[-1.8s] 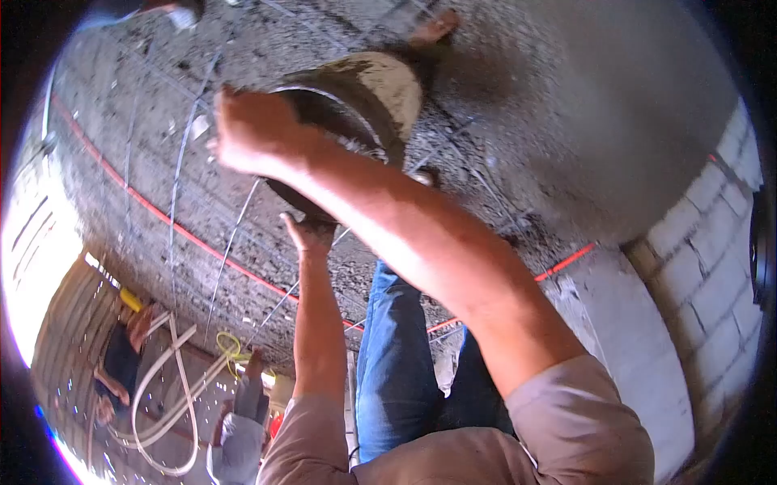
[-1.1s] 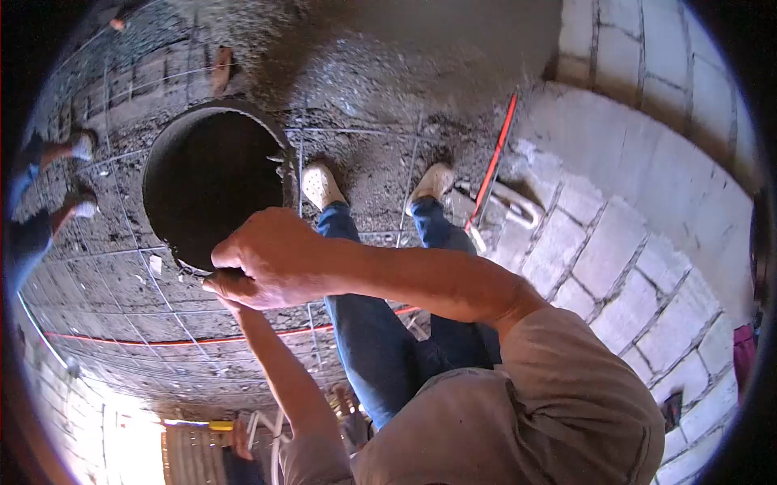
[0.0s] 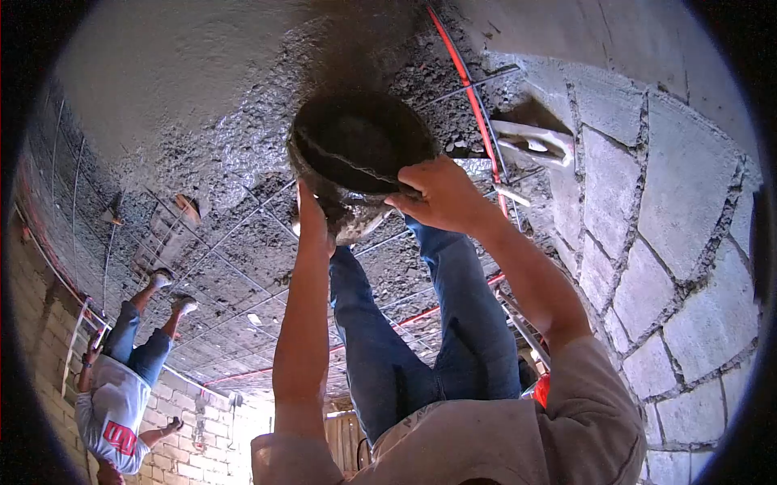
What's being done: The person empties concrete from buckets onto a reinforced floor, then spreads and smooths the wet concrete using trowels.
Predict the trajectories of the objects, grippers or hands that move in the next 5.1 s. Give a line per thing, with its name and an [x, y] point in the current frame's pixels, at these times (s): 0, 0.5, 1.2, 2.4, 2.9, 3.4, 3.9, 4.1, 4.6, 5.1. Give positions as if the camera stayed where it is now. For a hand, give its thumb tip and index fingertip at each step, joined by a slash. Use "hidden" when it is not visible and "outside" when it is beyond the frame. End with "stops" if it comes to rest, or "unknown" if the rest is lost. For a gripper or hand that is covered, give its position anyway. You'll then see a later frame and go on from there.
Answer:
cement-stained white bucket: [362, 160] [356, 165] [375, 156] [379, 123] [371, 88] [376, 92] [372, 126] [389, 101] [398, 115] [287, 298]
left hand: [301, 181]/[324, 174] [300, 159]/[334, 155] [283, 212]/[298, 206] [280, 172]/[296, 161] [224, 131]/[234, 121] [214, 115]/[220, 111] [230, 144]/[227, 138] [249, 146]/[244, 154] [262, 215]/[268, 210] [268, 357]/[276, 338]
right hand: [394, 202]/[411, 190] [376, 202]/[387, 176] [419, 142]/[443, 117] [475, 70]/[498, 68] [515, 55]/[523, 66] [522, 58]/[531, 70] [511, 42]/[515, 51] [506, 34]/[505, 35] [516, 28]/[510, 23] [260, 307]/[263, 278]

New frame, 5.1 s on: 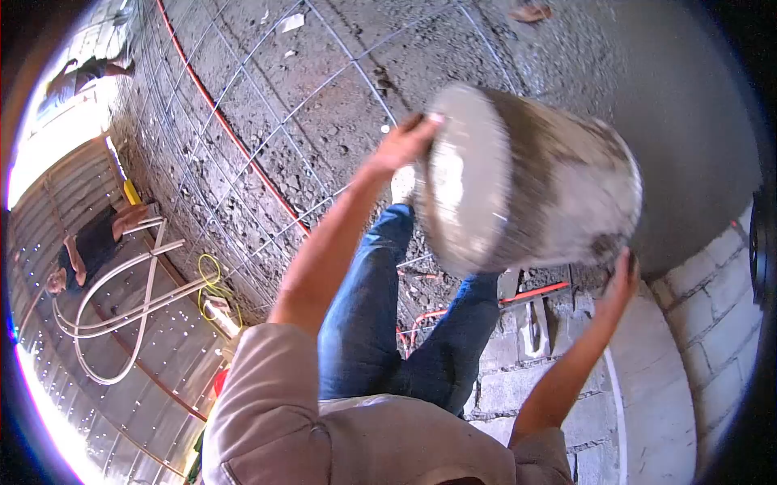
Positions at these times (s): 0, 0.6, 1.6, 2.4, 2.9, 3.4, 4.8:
cement-stained white bucket: [524, 182] [236, 84] [261, 43] stops
pointed steel trowel: [509, 304] [509, 304] [509, 304] [509, 304] [509, 304] [526, 314] [619, 271]
left hand: [435, 120]/[423, 118] [278, 292]/[284, 296] [318, 192]/[316, 186] [534, 351]/[534, 338] [545, 295]/[540, 283] [534, 296]/[528, 283] [559, 275]/[554, 264]
right hand: [625, 251]/[624, 245] [195, 119]/[207, 117] [508, 243]/[503, 245] [514, 328]/[518, 327] [494, 314]/[499, 313] [509, 326]/[513, 326] [615, 271]/[607, 274]

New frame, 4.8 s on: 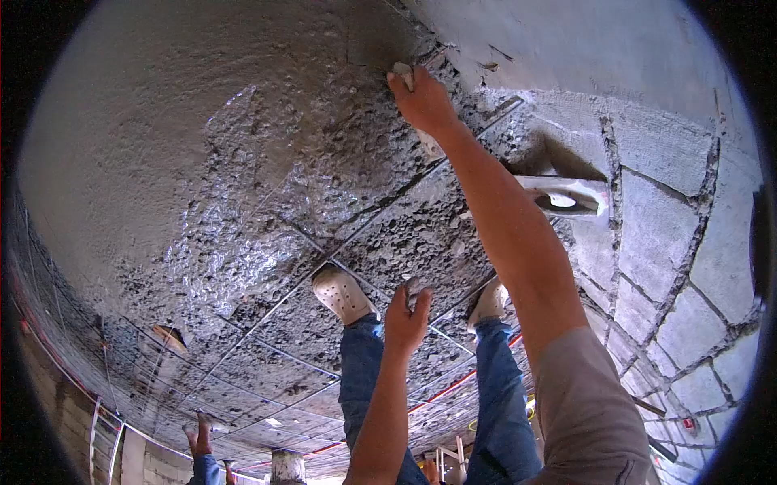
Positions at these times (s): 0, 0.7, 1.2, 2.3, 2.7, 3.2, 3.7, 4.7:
pointed steel trowel: [391, 58] [377, 70] [357, 81] [387, 37] [361, 58] [443, 223] [415, 205] [410, 90]
left hand: [425, 290]/[414, 280] [421, 286]/[411, 279] [421, 285]/[408, 277] [408, 281]/[400, 275] [409, 280]/[399, 276] [405, 284]/[395, 280] stops
right hand: [391, 80]/[413, 81] [386, 99]/[404, 90] [366, 110]/[384, 92] [386, 51]/[409, 51] [371, 78]/[391, 79] [470, 265]/[480, 256] [432, 241]/[441, 229] [426, 123]/[438, 133]

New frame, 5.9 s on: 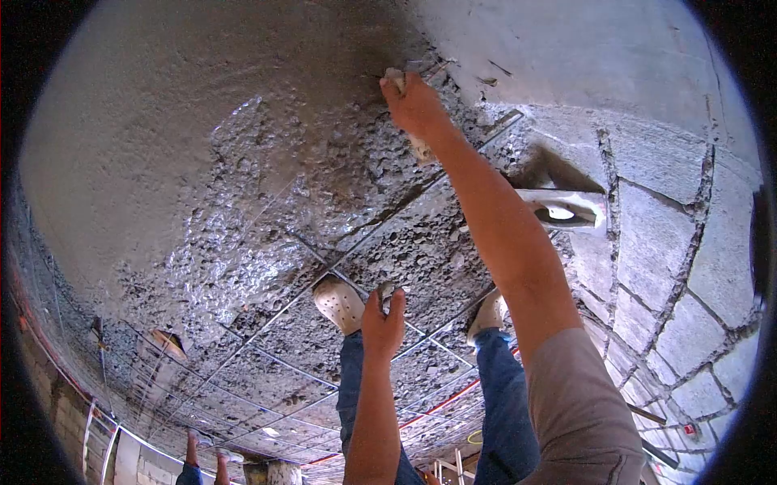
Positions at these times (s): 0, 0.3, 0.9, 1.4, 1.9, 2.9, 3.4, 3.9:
pointed steel trowel: [384, 63] [394, 56] [378, 61] [390, 60] [411, 64] [405, 218] [452, 186] [468, 167]
right hand: [384, 83]/[404, 86] [393, 71]/[413, 72] [380, 83]/[400, 86] [384, 78]/[400, 82] [411, 88]/[428, 85] [425, 254]/[434, 245] [483, 229]/[483, 229] [482, 208]/[484, 203]

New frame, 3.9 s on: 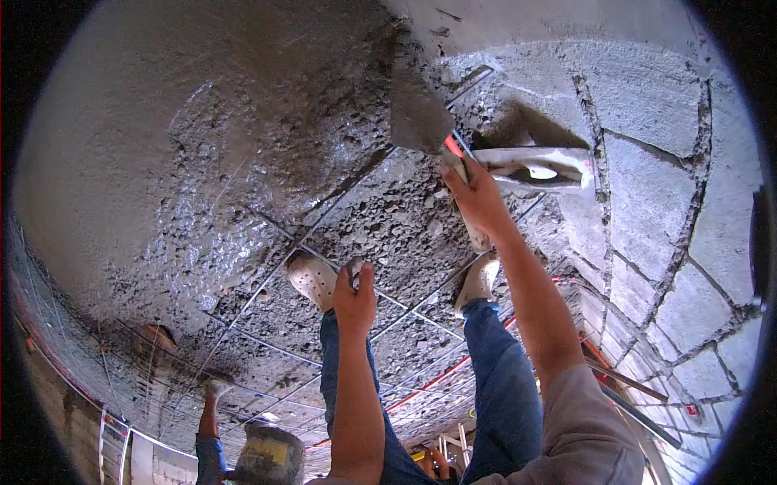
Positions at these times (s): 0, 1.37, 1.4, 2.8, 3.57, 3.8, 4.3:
dark bucket with yellow label: [268, 457] [268, 457] [268, 457] [268, 457] [225, 445] [217, 447] [198, 407]
pointed steel trowel: [427, 125] [439, 196] [439, 187] [470, 235] stops
left hand: [367, 264]/[359, 262] [376, 266]/[354, 268] [377, 266]/[355, 268] [341, 469]/[336, 458] [265, 447]/[269, 430] [262, 450]/[263, 433] [228, 442]/[241, 426]
right hand: [442, 166]/[447, 162] [461, 239]/[473, 233] [460, 231]/[471, 227] [529, 298]/[530, 274] [255, 434]/[253, 413] [244, 444]/[228, 424] [242, 442]/[221, 434]

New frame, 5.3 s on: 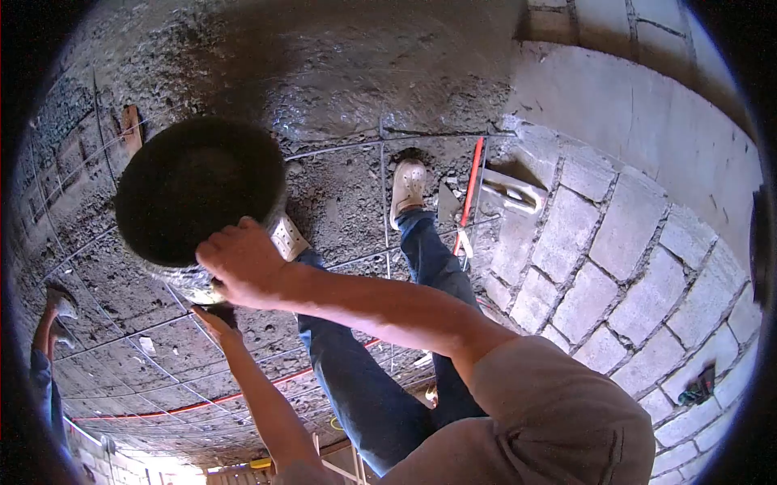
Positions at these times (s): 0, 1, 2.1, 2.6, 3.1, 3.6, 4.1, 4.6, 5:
dark bucket with yellow label: [200, 204] [415, 110] [223, 100] [230, 96] [290, 101] [457, 134] [252, 200] [66, 340] [103, 343]
left hand: [189, 306]/[203, 292] [425, 154]/[362, 175] unknown
right hand: [222, 278]/[218, 259] [551, 109]/[531, 110] [456, 81]/[406, 92] [449, 77]/[408, 77] [504, 71]/[461, 72] [555, 95]/[515, 87] [359, 88]/[346, 77] [92, 387]/[83, 377] [126, 364]/[125, 358]

